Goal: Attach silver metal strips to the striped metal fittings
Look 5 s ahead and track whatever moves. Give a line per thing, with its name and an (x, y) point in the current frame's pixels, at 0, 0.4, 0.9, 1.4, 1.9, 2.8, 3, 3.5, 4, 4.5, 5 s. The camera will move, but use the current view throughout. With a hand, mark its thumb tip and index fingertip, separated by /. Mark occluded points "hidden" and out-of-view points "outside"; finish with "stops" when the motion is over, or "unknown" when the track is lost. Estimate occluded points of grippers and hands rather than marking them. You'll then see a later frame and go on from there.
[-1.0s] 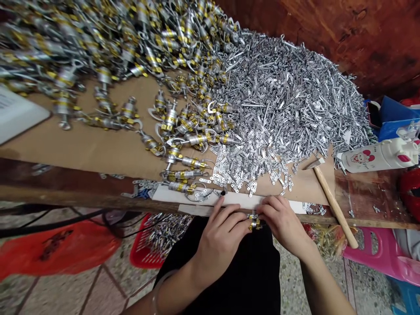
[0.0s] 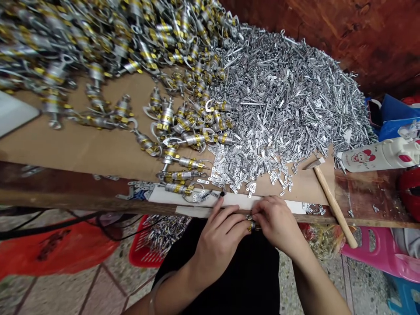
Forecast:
wooden-handled hammer: (331, 199) (335, 199) (300, 255) (330, 212) (335, 201) stops
yellow-striped metal hook fitting: (249, 224) (251, 225) (250, 224) (252, 224) (250, 228) (248, 228) (245, 227) (246, 234) (254, 230) (254, 225) (255, 226)
small silver metal strip: hidden hidden hidden hidden (251, 187) (262, 228) (267, 224) (252, 233) (260, 221) hidden hidden
left hand: (247, 225)/(251, 225) (247, 224)/(252, 227) (247, 225)/(251, 226) (248, 225)/(251, 228) (244, 230)/(255, 231) (242, 236)/(249, 235) (239, 234)/(247, 235) (244, 234)/(250, 235) (257, 235)/(260, 226) (250, 228)/(257, 225) (251, 225)/(257, 225)
right hand: (256, 215)/(252, 218) (307, 174)/(314, 172) (280, 240)/(273, 225) (313, 195)/(309, 194) (261, 186)/(255, 188) (267, 235)/(265, 227) (270, 227)/(268, 224) (261, 238)/(254, 237) (264, 220)/(261, 226) (275, 202)/(277, 202) (309, 181)/(311, 179)

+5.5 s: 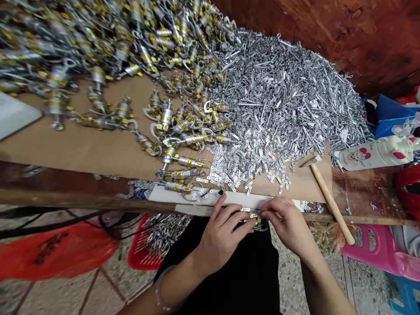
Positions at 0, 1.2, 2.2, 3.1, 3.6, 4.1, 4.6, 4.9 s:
wooden-handled hammer: (329, 199) (328, 190) (341, 206) (334, 202) stops
yellow-striped metal hook fitting: (253, 222) (254, 225) (251, 233) (241, 202) (249, 213) (243, 229) (252, 229) (251, 228)
small silver metal strip: (245, 209) (245, 209) (245, 209) (253, 202) (263, 211) (257, 228) (259, 234) (260, 228)
left hand: (251, 223)/(256, 222) (250, 223)/(255, 224) (246, 232)/(250, 232) (238, 217)/(241, 204) (239, 219)/(250, 208) (249, 232)/(251, 226) (249, 232)/(258, 230) (247, 227)/(252, 227)
right hand: (265, 209)/(261, 212) (316, 178)/(315, 178) (324, 178)/(329, 170) (258, 203)/(255, 205) (268, 214)/(263, 212) (264, 234)/(258, 229) (265, 238)/(263, 232) (269, 228)/(264, 228)

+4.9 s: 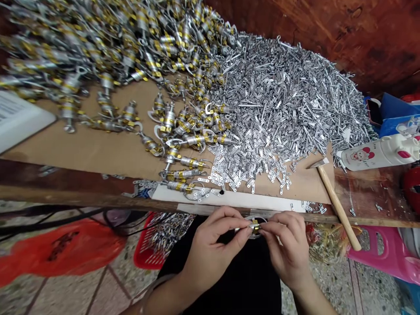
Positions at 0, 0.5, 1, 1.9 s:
left hand: (246, 226)/(251, 227) (248, 232)/(253, 229) (247, 224)/(255, 215) (245, 223)/(252, 223)
right hand: (268, 228)/(263, 228) (259, 225)/(257, 231) (258, 191)/(253, 192) (290, 185)/(294, 184)

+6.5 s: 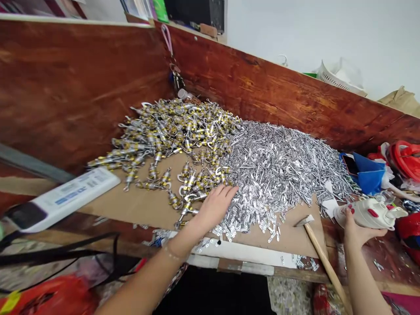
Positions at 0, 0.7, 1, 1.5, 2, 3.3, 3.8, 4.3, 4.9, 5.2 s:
wooden-handled hammer: (323, 260) (323, 260) (323, 260) (323, 260) (323, 260) (323, 260) (323, 260) (323, 260) (306, 267) (281, 314)
yellow-striped metal hook fitting: hidden (213, 251) (219, 280) (229, 271) (233, 271) (237, 281) (238, 277) (235, 277) (238, 277) (235, 280)
left hand: (222, 199)/(237, 192) (207, 252)/(211, 247) (217, 285)/(223, 276) (226, 276)/(232, 275) (232, 278)/(239, 261) (233, 282)/(241, 271) (232, 279)/(236, 277) stops
right hand: (345, 207)/(388, 224) (236, 195)/(236, 180) (253, 215)/(249, 213) (251, 232)/(249, 234) (244, 279)/(238, 284) (247, 268)/(247, 271) (252, 245)/(248, 252) (242, 270)/(242, 272) (293, 245)/(292, 246) (253, 287)/(246, 274)

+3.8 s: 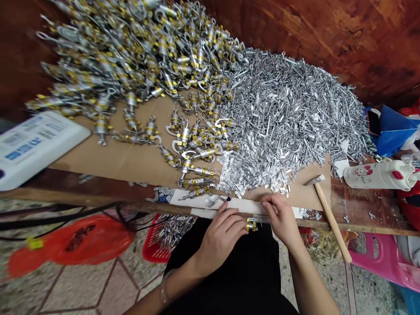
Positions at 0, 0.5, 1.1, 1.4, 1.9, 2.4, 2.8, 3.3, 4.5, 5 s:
wooden-handled hammer: (330, 217) (330, 217) (314, 220) (293, 256) (328, 219) (323, 217) stops
small silver metal strip: hidden hidden hidden hidden hidden (255, 198) (253, 214) (254, 223) hidden hidden
left hand: (244, 227)/(248, 226) (244, 227)/(248, 226) (245, 228)/(249, 227) (245, 227)/(249, 226) (243, 226)/(251, 228) (239, 228)/(247, 228) (242, 226)/(248, 216) (243, 223)/(249, 225) (248, 227)/(252, 219) (245, 228)/(249, 225)
right hand: (262, 201)/(258, 206) (252, 220)/(252, 221) (303, 201)/(300, 201) (264, 233)/(256, 223) (317, 184)/(318, 178) (260, 194)/(257, 196) (254, 211)/(254, 216) (260, 225)/(256, 223) (259, 197)/(258, 199) (267, 200)/(263, 201)

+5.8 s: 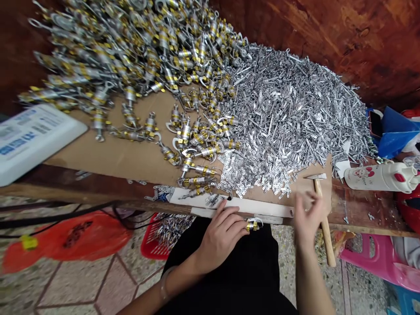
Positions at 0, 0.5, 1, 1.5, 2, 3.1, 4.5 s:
wooden-handled hammer: (324, 218) (287, 251) (310, 215) (324, 216) stops
left hand: (246, 227)/(248, 227) (246, 227)/(247, 226) (246, 228)/(249, 227) (243, 228)/(250, 228) (242, 224)/(248, 217) (247, 229)/(252, 228) (250, 228)/(254, 218)
right hand: (295, 194)/(302, 193) (271, 237)/(263, 223) (304, 196)/(303, 190) (249, 189)/(246, 189) (253, 189)/(251, 192) (258, 223)/(254, 230) (274, 195)/(275, 199)

